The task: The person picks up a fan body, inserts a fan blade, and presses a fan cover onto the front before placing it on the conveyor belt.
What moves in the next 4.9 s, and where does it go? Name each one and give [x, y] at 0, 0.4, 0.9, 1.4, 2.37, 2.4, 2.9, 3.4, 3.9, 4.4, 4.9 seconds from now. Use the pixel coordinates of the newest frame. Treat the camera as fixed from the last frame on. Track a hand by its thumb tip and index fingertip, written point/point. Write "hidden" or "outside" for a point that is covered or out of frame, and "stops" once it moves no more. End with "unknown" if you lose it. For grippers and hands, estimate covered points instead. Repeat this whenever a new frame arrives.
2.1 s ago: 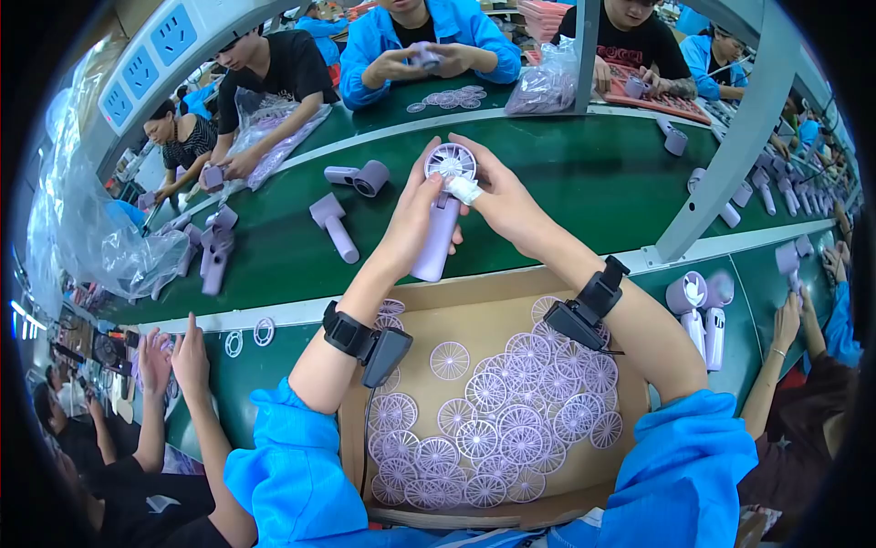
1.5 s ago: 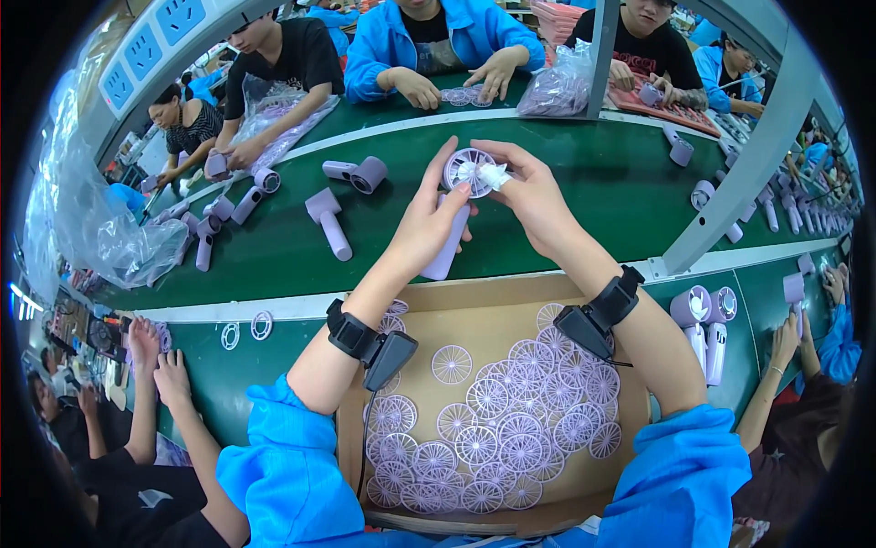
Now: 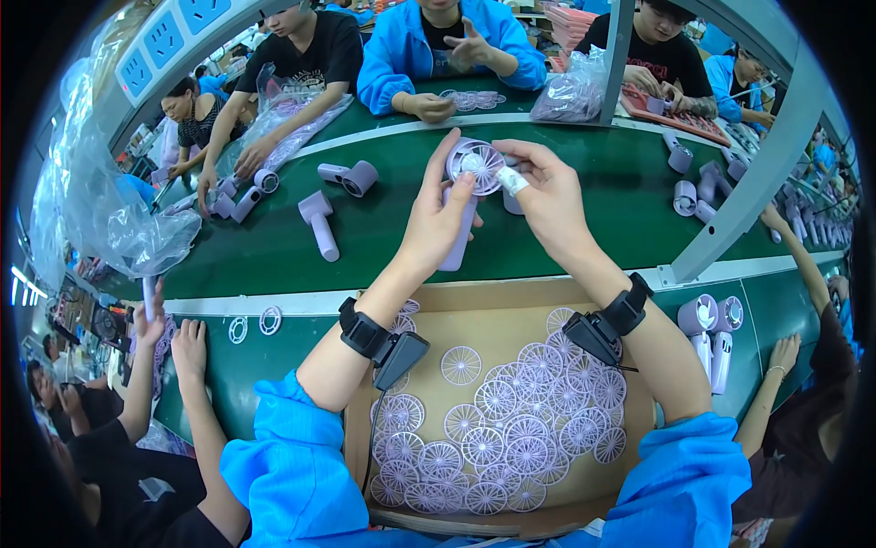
lilac handheld fan body: [463, 208] [465, 210] [464, 210] [461, 210] [464, 211] [469, 211] [464, 215] [474, 220] [472, 221] [454, 196] [466, 169]
round lilac spoked fan cover: [475, 167] [478, 169] [473, 168] [471, 166] [475, 171] [480, 170] [476, 173] [487, 193] [483, 195] [435, 172] hidden
left hand: [473, 176]/[457, 137] [473, 177]/[464, 140] [464, 171]/[457, 138] [461, 170]/[457, 140] [467, 171]/[472, 141] [467, 171]/[472, 141] [483, 199]/[467, 150] [492, 224]/[484, 162] [489, 224]/[485, 167] [458, 224]/[463, 191] [493, 261]/[497, 235]
right hand: [501, 173]/[494, 145] [504, 173]/[498, 148] [498, 179]/[496, 159] [496, 184]/[488, 161] [482, 186]/[480, 142] [483, 185]/[482, 141] [488, 177]/[472, 148] [497, 182]/[479, 170] [488, 189]/[478, 176] [495, 203]/[489, 188] [615, 162]/[612, 156]

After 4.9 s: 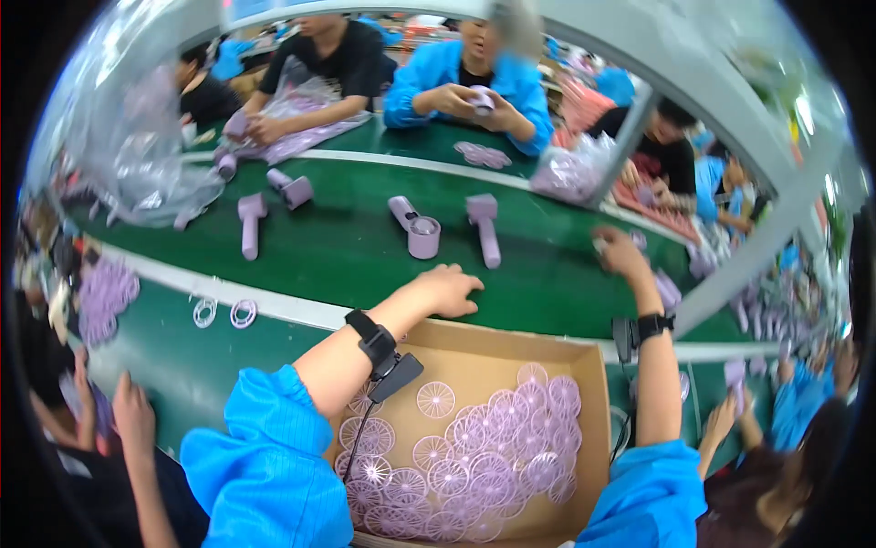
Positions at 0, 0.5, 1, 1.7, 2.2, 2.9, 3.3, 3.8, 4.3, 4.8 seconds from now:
lilac handheld fan body: [634, 242] [627, 243] [524, 212] [451, 238] [457, 243] [448, 235] [468, 227] [451, 219] [447, 222] [468, 253]
round lilac spoked fan cover: [435, 399] [435, 399] [435, 399] hidden hidden [462, 369] [505, 240] [495, 226] [488, 237] [493, 226]
left hand: [469, 310]/[476, 287] [490, 307]/[497, 290] [504, 240]/[511, 264] [465, 225]/[443, 206] [470, 235]/[453, 212] [466, 225]/[435, 196] [494, 233]/[447, 170] [485, 234]/[426, 169] [476, 223]/[425, 168] [478, 251]/[469, 190]
right hand: [596, 242]/[593, 236] [598, 253]/[605, 246] [541, 251]/[530, 239] [433, 401]/[395, 388] [434, 414]/[400, 409] [466, 373]/[444, 375] [505, 234]/[506, 216] [494, 253]/[500, 223] [487, 261]/[490, 227] [483, 252]/[498, 217]

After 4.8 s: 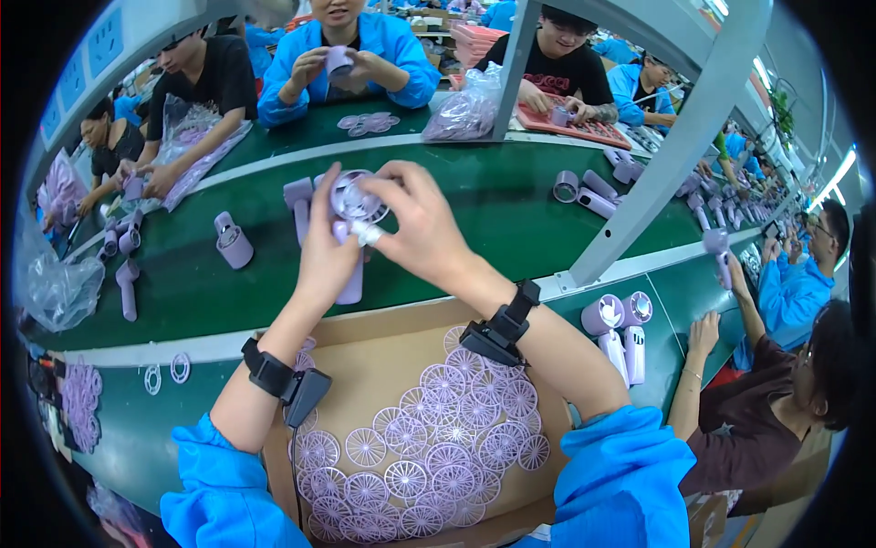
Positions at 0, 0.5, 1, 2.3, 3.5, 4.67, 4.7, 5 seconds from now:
lilac handheld fan body: [352, 233] [362, 230] [363, 231] [361, 218] [380, 174] stops
left hand: [363, 227]/[336, 166] [372, 232]/[347, 167] [372, 233]/[346, 169] [362, 259]/[362, 229] [374, 234]/[360, 207] [369, 221]/[348, 193] [370, 220]/[348, 193] [366, 217]/[339, 188]
right hand: [363, 228]/[364, 186] [374, 222]/[366, 184] [377, 223]/[362, 188] [472, 201]/[467, 188] [378, 353]/[360, 321] [389, 525]/[371, 528] [390, 526]/[375, 529] [370, 482]/[371, 471]

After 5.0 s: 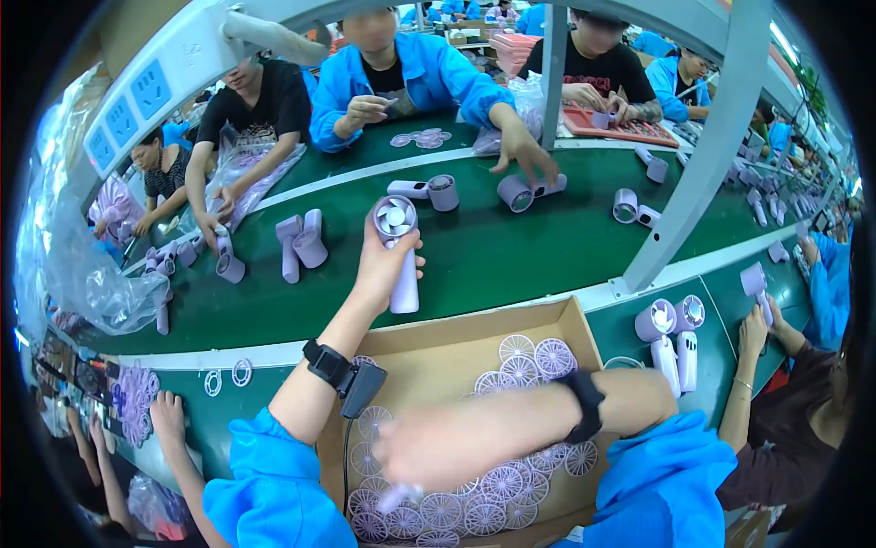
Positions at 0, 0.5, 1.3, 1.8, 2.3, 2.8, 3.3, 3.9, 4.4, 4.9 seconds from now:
lilac handheld fan body: [400, 248] [372, 237] [368, 254] [385, 259] [381, 262] [407, 257] [415, 256] [378, 242] [329, 274] [329, 274]
round lilac spoked fan cover: [394, 493] [431, 228] [424, 207] [407, 220] [403, 218] [403, 221] [453, 241] hidden hidden hidden
lilac handheld fan body: [634, 210] [634, 210] [634, 210] [634, 210] [634, 210] [634, 210] [634, 210] [634, 210] [521, 197] [379, 258]
round lilac spoked fan cover: [374, 423] [374, 423] [374, 423] [374, 423] [374, 423] [374, 423] [374, 423] [374, 423] [374, 423] [352, 429]
left hand: [418, 232]/[391, 206] [417, 236]/[361, 182] [406, 231]/[360, 200] [420, 251]/[384, 193] [424, 254]/[386, 197] [390, 226]/[392, 189] [452, 261]/[439, 204] [400, 255]/[403, 227] [451, 257]/[452, 260] [420, 237]/[387, 205]
right hand: [414, 480]/[417, 469] [416, 250]/[411, 248] [428, 236]/[416, 200] [425, 243]/[408, 212] [430, 231]/[403, 202] [421, 212]/[408, 182] [467, 187]/[447, 199] [529, 186]/[532, 195] [533, 204]/[534, 192] [390, 446]/[360, 435]

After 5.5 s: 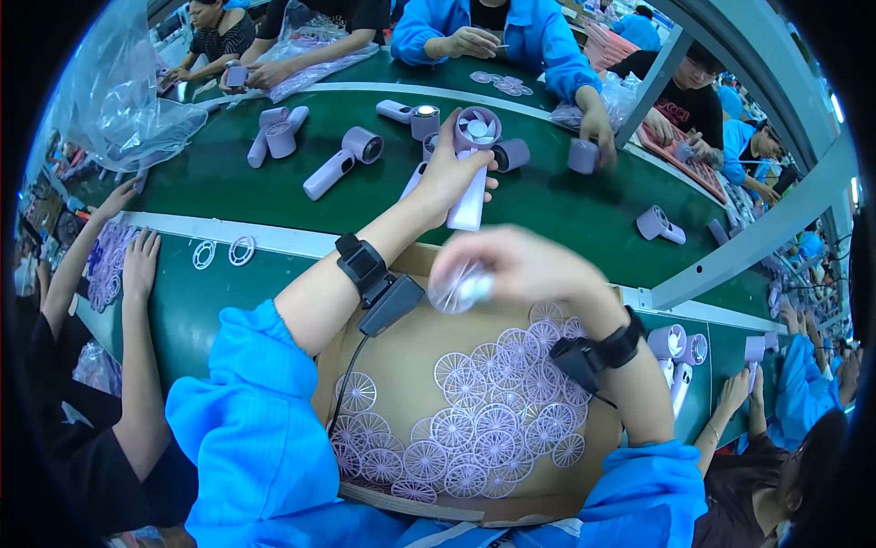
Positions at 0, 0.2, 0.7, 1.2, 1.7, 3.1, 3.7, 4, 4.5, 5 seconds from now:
lilac handheld fan body: [471, 164] [500, 151] [525, 140] [520, 174] [552, 191] [618, 241] [512, 199] [491, 185] [475, 166] [475, 166]
round lilac spoked fan cover: [456, 285] [543, 162] [531, 152] [536, 160] [527, 160] [513, 166] hidden hidden hidden hidden
lilac handheld fan body: [658, 225] [658, 225] [658, 225] [658, 225] [658, 225] [658, 225] [658, 225] [661, 233] [653, 230] [487, 154]
left hand: [496, 155]/[462, 115] [515, 156]/[478, 95] [521, 164]/[463, 83] [509, 175]/[479, 119] [513, 190]/[509, 124] [514, 181]/[512, 143] [459, 212]/[462, 185] [456, 203]/[450, 186] [479, 182]/[471, 174] [493, 166]/[479, 98]
right hand: [462, 282]/[436, 260] [536, 176]/[540, 146] [528, 185]/[540, 144] [523, 187]/[537, 146] [526, 188]/[534, 148] [518, 164]/[509, 146] [592, 192]/[591, 192] [635, 213]/[641, 205] [645, 233]/[642, 216] [533, 215]/[520, 206]

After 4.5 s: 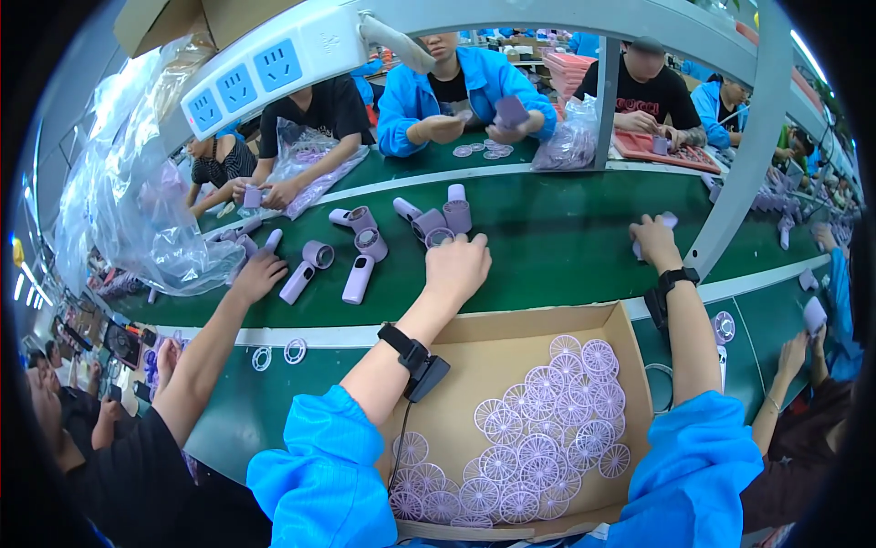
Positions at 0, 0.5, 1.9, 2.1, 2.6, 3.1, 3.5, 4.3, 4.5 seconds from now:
lilac handheld fan body: [654, 233] [467, 226] [448, 244] [444, 248] [447, 223] [457, 219] [456, 219] [479, 254] [480, 253]
round lilac spoked fan cover: hidden hidden hidden [483, 492] [508, 212] [499, 218] [497, 219] [476, 220] [477, 219]
left hand: [477, 251]/[469, 246] [481, 235]/[449, 183] [477, 237]/[442, 196] [475, 232]/[432, 202] [475, 219]/[417, 181] [488, 225]/[427, 176] [489, 225]/[428, 176] [495, 243]/[455, 199] [493, 245]/[455, 195]
right hand: [645, 239]/[638, 226] [517, 267]/[506, 262] [480, 497]/[462, 493] [476, 486]/[463, 490] [520, 210]/[505, 193] [501, 220]/[489, 206] [506, 216]/[493, 204] [492, 246]/[478, 211] [493, 246]/[477, 213]

